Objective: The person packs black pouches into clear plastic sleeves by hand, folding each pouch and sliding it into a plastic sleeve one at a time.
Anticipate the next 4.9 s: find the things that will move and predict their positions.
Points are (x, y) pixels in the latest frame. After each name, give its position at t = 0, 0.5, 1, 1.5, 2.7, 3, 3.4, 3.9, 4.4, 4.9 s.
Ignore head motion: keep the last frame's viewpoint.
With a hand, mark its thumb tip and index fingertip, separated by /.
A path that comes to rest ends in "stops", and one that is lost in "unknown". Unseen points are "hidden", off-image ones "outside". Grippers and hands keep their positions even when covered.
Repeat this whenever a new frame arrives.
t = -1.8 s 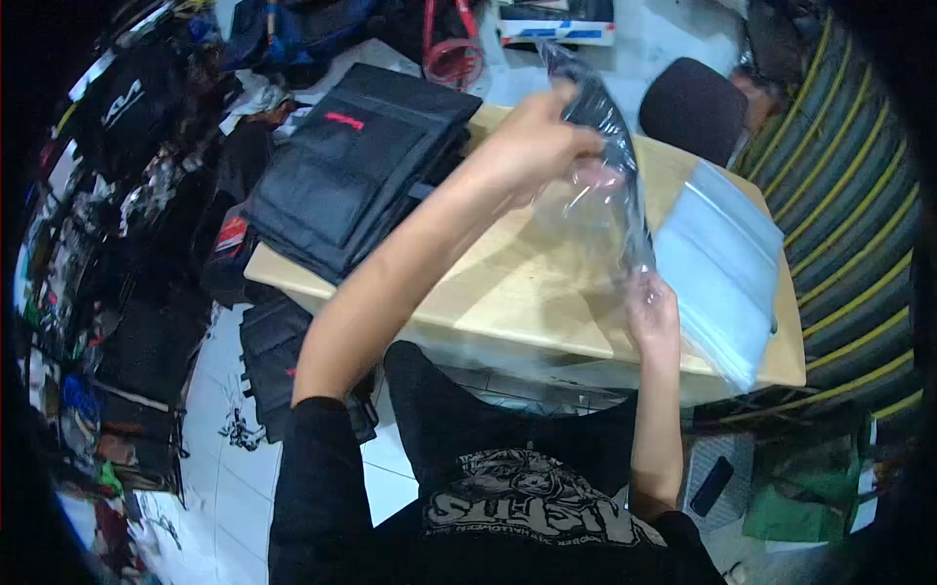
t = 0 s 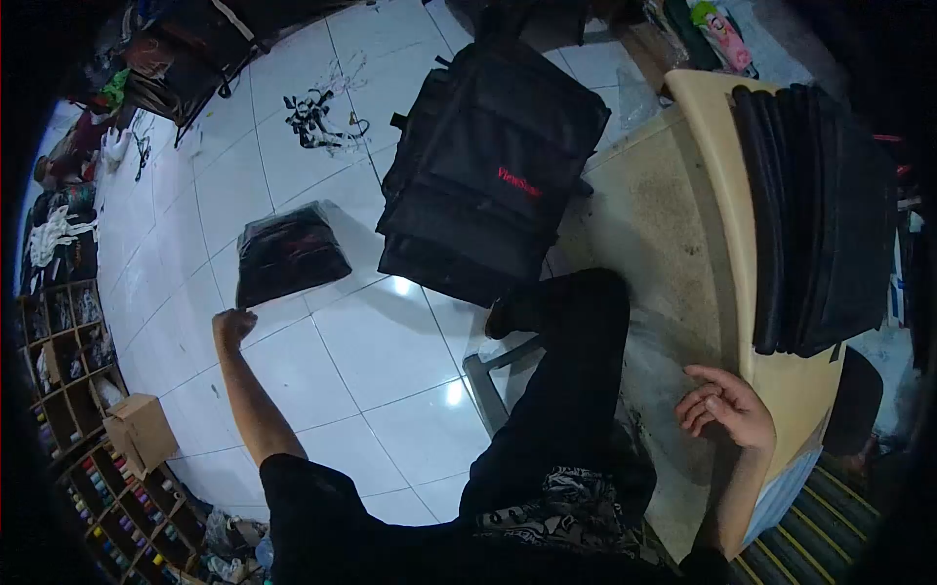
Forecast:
black pouch packed in clear sleeve: (290, 256) (339, 263) stops
clear plastic sleeve: (762, 510) (762, 510) (762, 510) (762, 510) hidden hidden outside (797, 497) (833, 464) (837, 500)
black ViewSonic pouch: (849, 212) (849, 212) (849, 212) (849, 212) (849, 212) (849, 212) (849, 212) (849, 212) (849, 212) (836, 234)
left hand: (244, 313)/(241, 319) (259, 308)/(260, 304) (674, 233)/(696, 209) (777, 506)/(784, 508) (781, 500)/(791, 493) (813, 530)/(823, 504) (799, 533)/(809, 508) (791, 460)/(789, 455) (785, 456)/(779, 444) (824, 302)/(810, 268)
right hand: (707, 397)/(688, 370) (714, 418)/(698, 387) (763, 490)/(765, 469) (744, 538)/(755, 531) unknown

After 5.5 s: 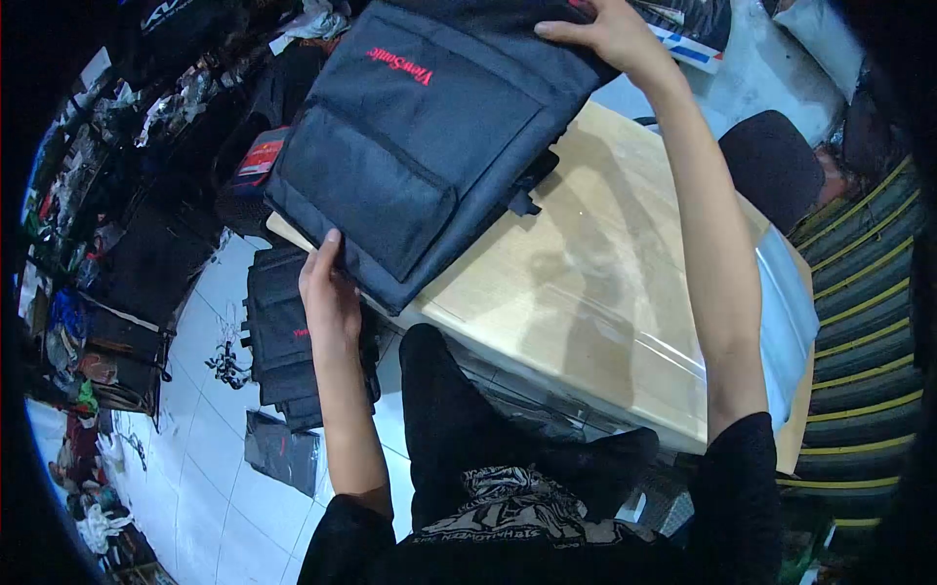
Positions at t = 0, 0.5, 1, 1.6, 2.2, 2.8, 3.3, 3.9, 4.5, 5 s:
clear plastic sleeve: (600, 278) (600, 278) (600, 278) (600, 278) (600, 278) (600, 278) (674, 308) (679, 307) (699, 318) (697, 318)
black ViewSonic pouch: (425, 139) (495, 123) (681, 112) (880, 270) (810, 325) (784, 380) (806, 445) (795, 458) (707, 484) (682, 467)
left hand: (331, 233)/(340, 226) (411, 219)/(405, 219) (484, 201)/(380, 127) (756, 333)/(738, 227) (730, 280)/(731, 231) (756, 361)/(756, 321) (624, 392)/(641, 365) (629, 378)/(635, 374) (687, 358)/(670, 364) (692, 357)/(674, 367)
right hand: (534, 29)/(551, 2) (655, 18)/outside (812, 78)/(810, 45) unknown

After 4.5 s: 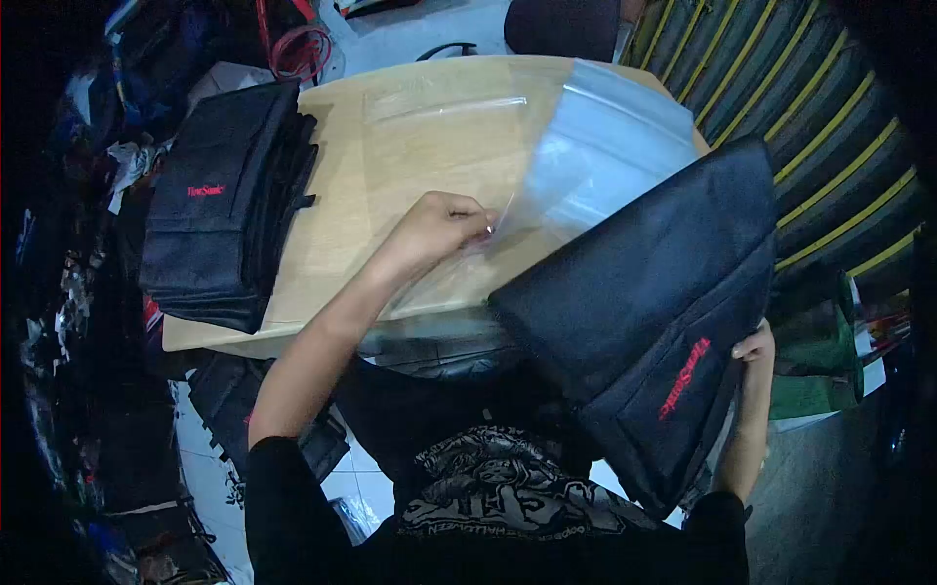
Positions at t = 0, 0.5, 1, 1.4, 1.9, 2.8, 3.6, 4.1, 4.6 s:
clear plastic sleeve: (447, 175) (441, 178) (455, 184) (452, 172) (464, 163) (473, 172) (482, 154) (461, 157) (461, 165)
black ViewSonic pouch: (659, 322) (621, 322) (677, 297) (679, 296) (557, 377) (564, 378) (578, 326) (570, 326) (566, 330)
left hand: (493, 219)/(486, 235) (502, 214)/(496, 235) (509, 232)/(517, 228) (529, 238)/(529, 233) (500, 242)/(508, 233) (515, 242)/(538, 223) (493, 237)/(511, 209) (461, 245)/(464, 226) (426, 246)/(423, 236)
right hand: (735, 355)/(724, 299) (701, 355)/(681, 306) (708, 350)/(688, 299) (701, 352)/(680, 302) (667, 358)/(617, 316) (660, 357)/(617, 316) (659, 314)/(643, 285) stops

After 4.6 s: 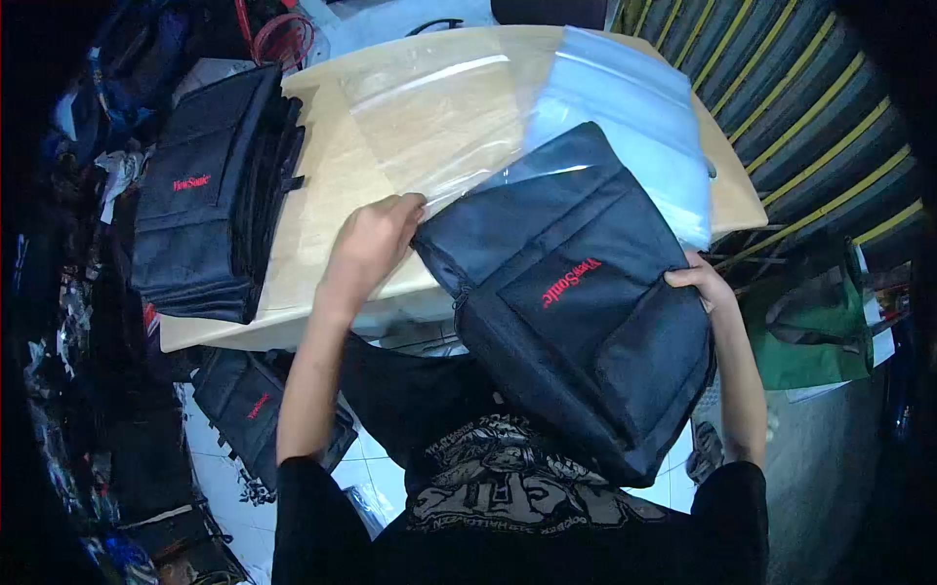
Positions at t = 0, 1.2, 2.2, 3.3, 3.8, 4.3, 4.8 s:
clear plastic sleeve: (454, 129) (442, 126) (450, 106) (455, 114) (444, 105) (439, 96) (440, 97)
black ViewSonic pouch: (574, 300) (575, 302) (569, 284) (566, 285) (584, 270) (586, 260) (578, 250)
left hand: (422, 216)/(418, 207) (412, 237)/(425, 219) (418, 191)/(414, 186) (410, 204)/(407, 197) (418, 189)/(423, 177) (413, 172)/(418, 153) (430, 179)/(428, 165)
right hand: (668, 278)/(648, 254) (658, 297)/(637, 276) (662, 268)/(646, 249) (669, 377)/(640, 367) (657, 369)/(651, 353) stops

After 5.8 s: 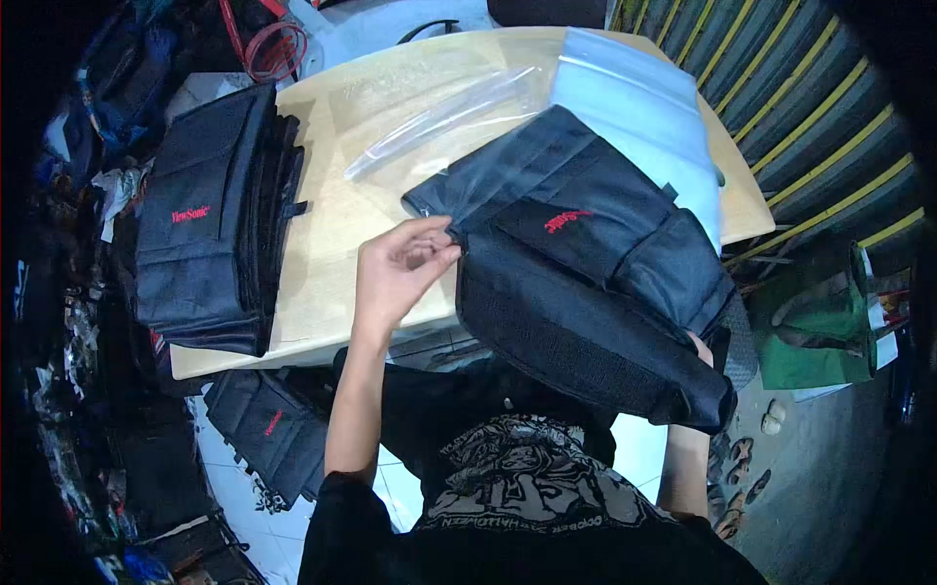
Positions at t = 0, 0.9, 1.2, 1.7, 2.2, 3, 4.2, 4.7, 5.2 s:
clear plastic sleeve: (447, 132) (444, 111) (447, 107) (458, 102) (459, 100) (458, 94) (466, 99) (469, 93) (468, 102)
black ViewSonic pouch: (578, 263) (567, 258) (562, 250) (548, 245) (568, 233) (583, 225) (597, 216) (586, 204) (579, 211)
left hand: (453, 254)/(447, 221) (464, 203)/(447, 196) (467, 198)/(455, 182) (455, 195)/(448, 179) (418, 189)/(415, 187) (446, 182)/(445, 162) (434, 181)/(433, 170) (438, 176)/(439, 163) (452, 196)/(452, 181)
right hand: (678, 342)/(668, 328) (667, 306)/(642, 295) (633, 313)/(598, 301) (595, 337)/(554, 332) (599, 333)/(586, 324) (612, 323)/(605, 314) (648, 304)/(627, 295) (656, 311)/(635, 291) (630, 303)/(605, 290)

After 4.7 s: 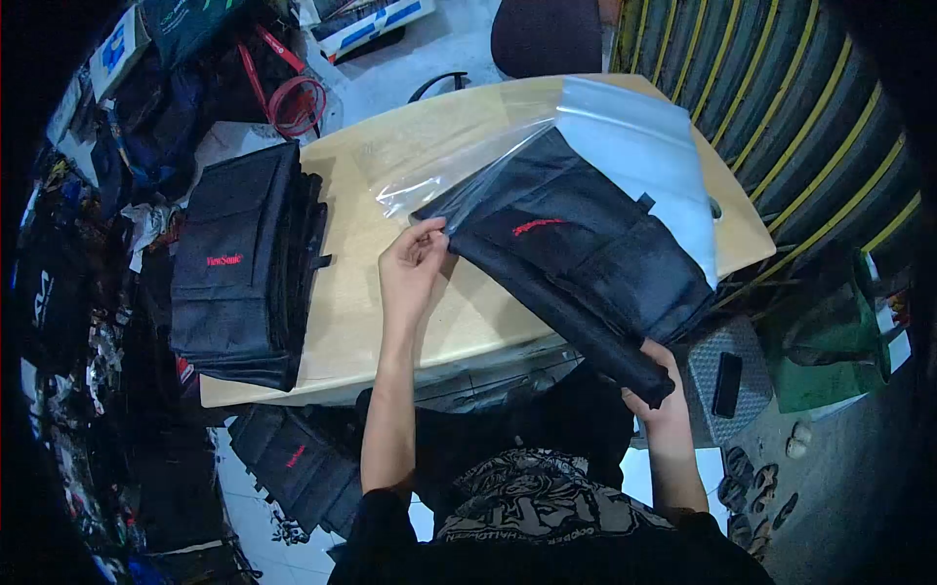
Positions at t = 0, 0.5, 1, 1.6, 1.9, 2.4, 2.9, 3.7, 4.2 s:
clear plastic sleeve: (466, 161) (464, 170) (457, 163) (437, 153) (480, 183) (515, 108) (496, 49) (455, 32) (384, 117)
black ViewSonic pouch: (571, 256) (567, 263) (581, 276) (589, 267) (606, 268) (596, 244) (597, 215) (575, 207) (558, 145)
left hand: (442, 237)/(444, 225) (454, 255)/(455, 242) (548, 156)/(557, 131) (528, 93)/(522, 78) (546, 83)/(553, 72) (522, 41)/(549, 28) (388, 59)/(421, 51) outside outside
right hand: (639, 348)/(621, 331) (617, 342)/(595, 332) (590, 357)/(591, 329) (588, 370)/(600, 347) (609, 391)/(613, 352) (637, 381)/(625, 310) (685, 311)/(689, 260) (698, 255)/(658, 167) (643, 207)/(641, 165)

